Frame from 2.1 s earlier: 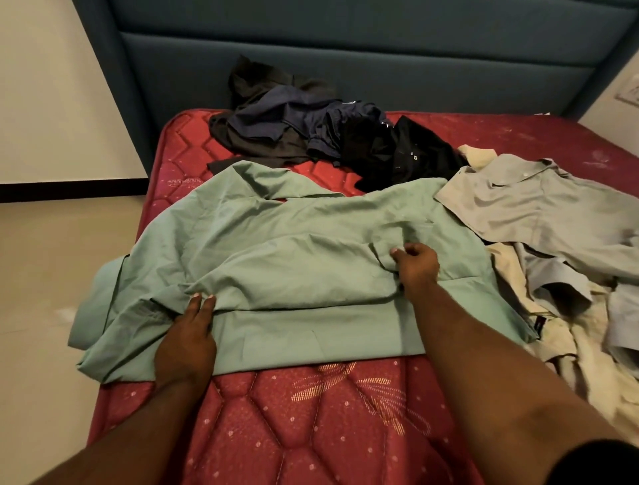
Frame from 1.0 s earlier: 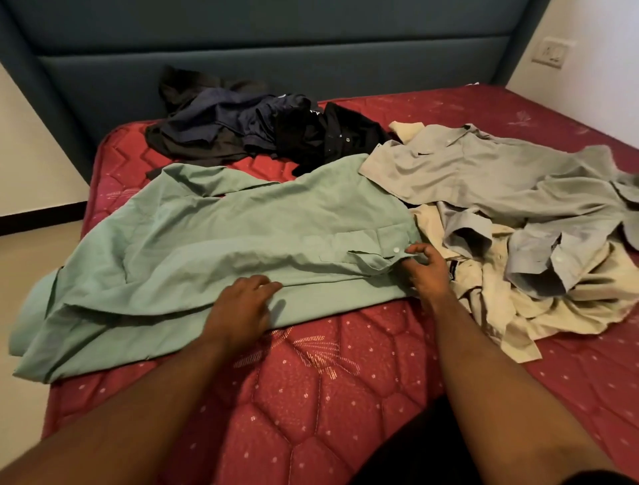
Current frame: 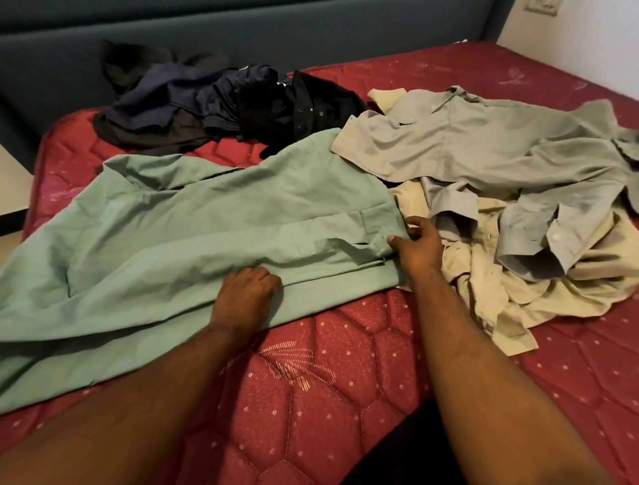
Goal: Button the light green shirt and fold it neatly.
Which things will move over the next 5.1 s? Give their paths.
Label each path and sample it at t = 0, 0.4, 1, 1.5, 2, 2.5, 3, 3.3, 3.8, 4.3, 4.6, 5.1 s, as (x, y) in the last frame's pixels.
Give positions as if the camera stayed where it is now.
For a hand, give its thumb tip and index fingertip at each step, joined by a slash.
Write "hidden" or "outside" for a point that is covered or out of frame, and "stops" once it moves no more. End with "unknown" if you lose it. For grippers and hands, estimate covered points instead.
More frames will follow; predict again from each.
light green shirt: (205, 255) (209, 252) (209, 251) (208, 253) (213, 253) (207, 255) (200, 248) (210, 245) (202, 247) (161, 268) (144, 276) (140, 270)
left hand: (270, 296)/(274, 293) (304, 323)/(299, 308) (288, 300)/(298, 277) (293, 297)/(298, 281) (288, 329)/(294, 287) (142, 374)/(133, 319) (178, 301)/(174, 266) (180, 309)/(173, 271) (97, 368)/(99, 319) outside outside outside
right hand: (390, 237)/(403, 223) (414, 243)/(419, 223) (403, 246)/(413, 221) (405, 257)/(410, 259) (412, 250)/(422, 254) (258, 309)/(265, 274) (191, 305)/(201, 263) (282, 279)/(292, 241) (213, 323)/(217, 278) (67, 421)/(86, 348) (65, 416)/(83, 352) (19, 409)/(53, 348)

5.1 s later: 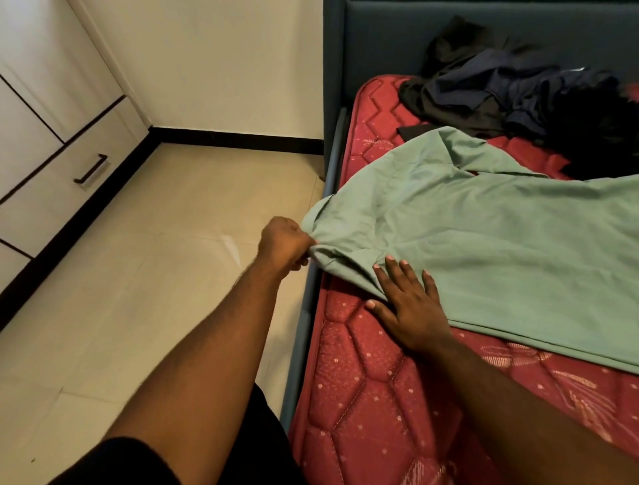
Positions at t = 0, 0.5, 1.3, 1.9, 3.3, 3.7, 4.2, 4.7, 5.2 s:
light green shirt: (504, 245) (503, 245) (510, 247) (519, 244) (562, 264) (583, 274) (567, 343) (566, 350) (546, 343)
left hand: (317, 250)/(305, 246) (323, 250)/(300, 245) (376, 258)/(383, 243) (464, 281)/(457, 244) (523, 356)/(551, 321) (482, 338)/(474, 312) (392, 392)/(419, 360) (489, 400)/(489, 357) (614, 407)/(586, 343)
right hand: (369, 300)/(375, 265) (367, 302)/(378, 264) (366, 309)/(367, 269) (588, 312)/(599, 279) outside outside outside outside outside

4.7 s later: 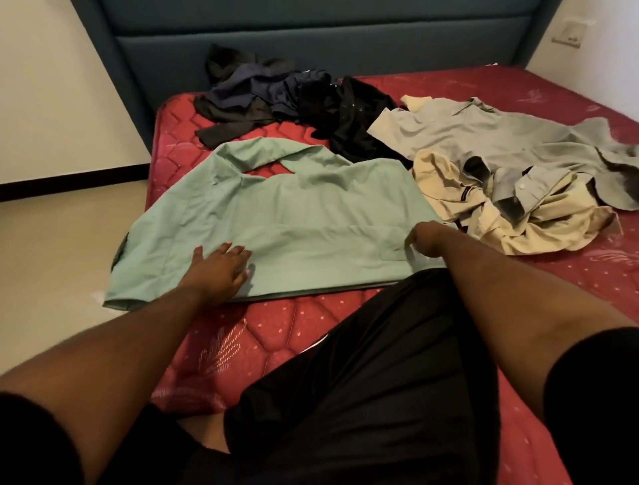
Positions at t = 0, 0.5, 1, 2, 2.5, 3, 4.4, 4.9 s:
light green shirt: (285, 225) (287, 230) (299, 229) (286, 248) (289, 245) (300, 245) (303, 234) (304, 237)
left hand: (247, 269)/(249, 247) (318, 247)/(308, 222) (306, 199)/(303, 185) (230, 250)/(241, 239) (267, 225)/(264, 222) (384, 209)/(371, 209) (405, 223)/(407, 202) (428, 250)/(439, 235)
right hand: (416, 243)/(407, 243) (370, 215)/(371, 207) (351, 201)/(352, 188) (410, 230)/(408, 228) (420, 226)/(423, 221) (415, 202)/(407, 203) (437, 202)/(438, 198) (445, 210)/(437, 205)

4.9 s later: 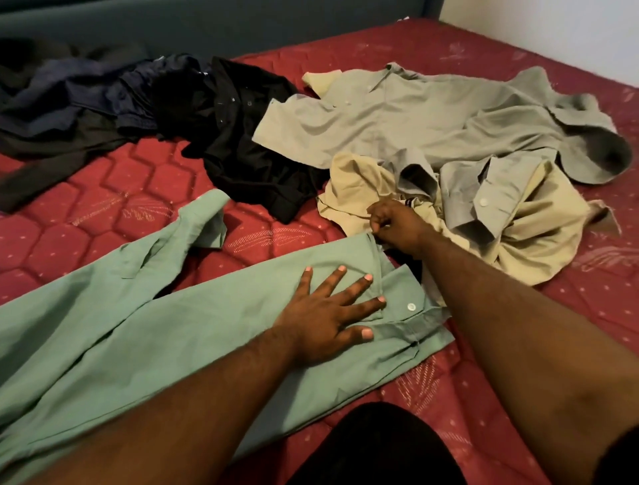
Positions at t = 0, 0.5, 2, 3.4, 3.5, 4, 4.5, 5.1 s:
light green shirt: (170, 355) (152, 371) (16, 472) (90, 446) (107, 445) (94, 476) (112, 477) outside
left hand: (372, 329)/(385, 293) (277, 310)/(273, 308) outside outside outside outside outside outside
right hand: (385, 236)/(374, 234) (314, 285)/(320, 250) outside outside outside (286, 385)/(262, 365) (126, 450)/(112, 430) (230, 476)/(225, 425)

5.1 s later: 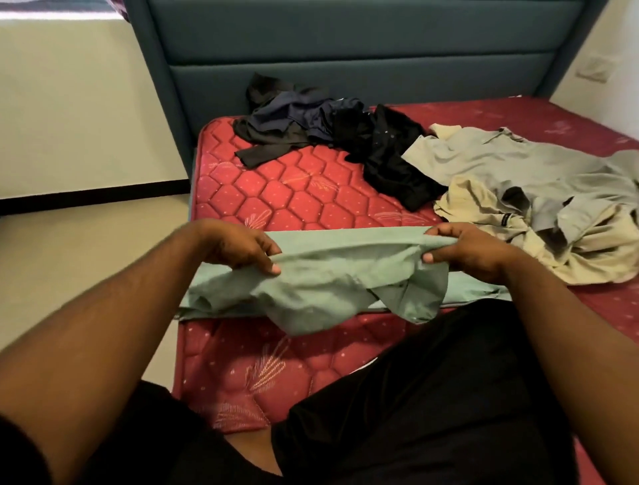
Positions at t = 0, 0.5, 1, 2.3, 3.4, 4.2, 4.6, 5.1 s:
light green shirt: (344, 275) (323, 275) (329, 270) (335, 256) (333, 266) (331, 267) (330, 270) (324, 274)
left hand: (277, 283)/(272, 281) (362, 247)/(363, 232) (388, 247)/(390, 236) (286, 242)/(287, 241) (216, 243)/(213, 237) (308, 291)/(298, 280) (322, 292)/(324, 268) (310, 286)/(299, 291)
right hand: (424, 267)/(423, 251) (437, 225)/(439, 230) (449, 233)/(455, 235) (332, 278)/(333, 280) (281, 264)/(281, 268) (369, 259)/(364, 264) (404, 240)/(403, 246) (453, 260)/(460, 259)

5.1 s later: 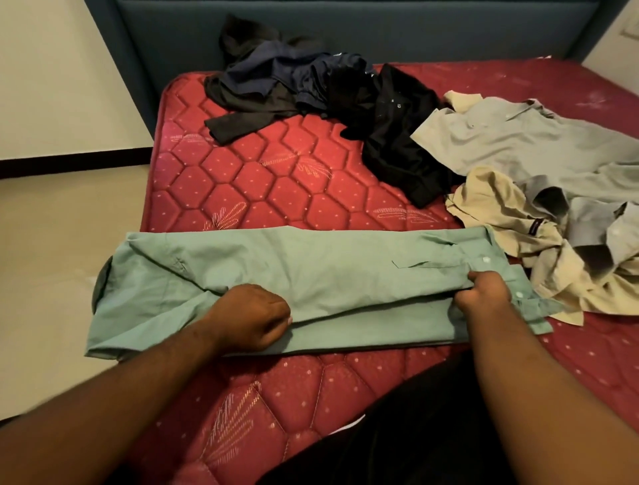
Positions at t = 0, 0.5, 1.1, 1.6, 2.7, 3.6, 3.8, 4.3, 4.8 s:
light green shirt: (310, 290) (311, 292) (321, 297) (312, 301) (323, 292) (321, 292) (325, 289) (322, 290) (304, 290)
left hand: (289, 319)/(275, 323) (300, 277)/(288, 244) (335, 268)/(319, 237) (351, 266)/(339, 240) (281, 266)/(266, 237) (152, 228)/(124, 220) (135, 245)/(138, 225) (113, 248)/(127, 225) (124, 254)/(126, 251)
right hand: (467, 272)/(474, 269) (483, 264)/(523, 277) (375, 259)/(389, 235) (440, 247)/(435, 238) (367, 251)/(373, 229) (245, 299)/(251, 289) (264, 287)/(276, 260) (242, 275)/(256, 251) (226, 278)/(234, 255)

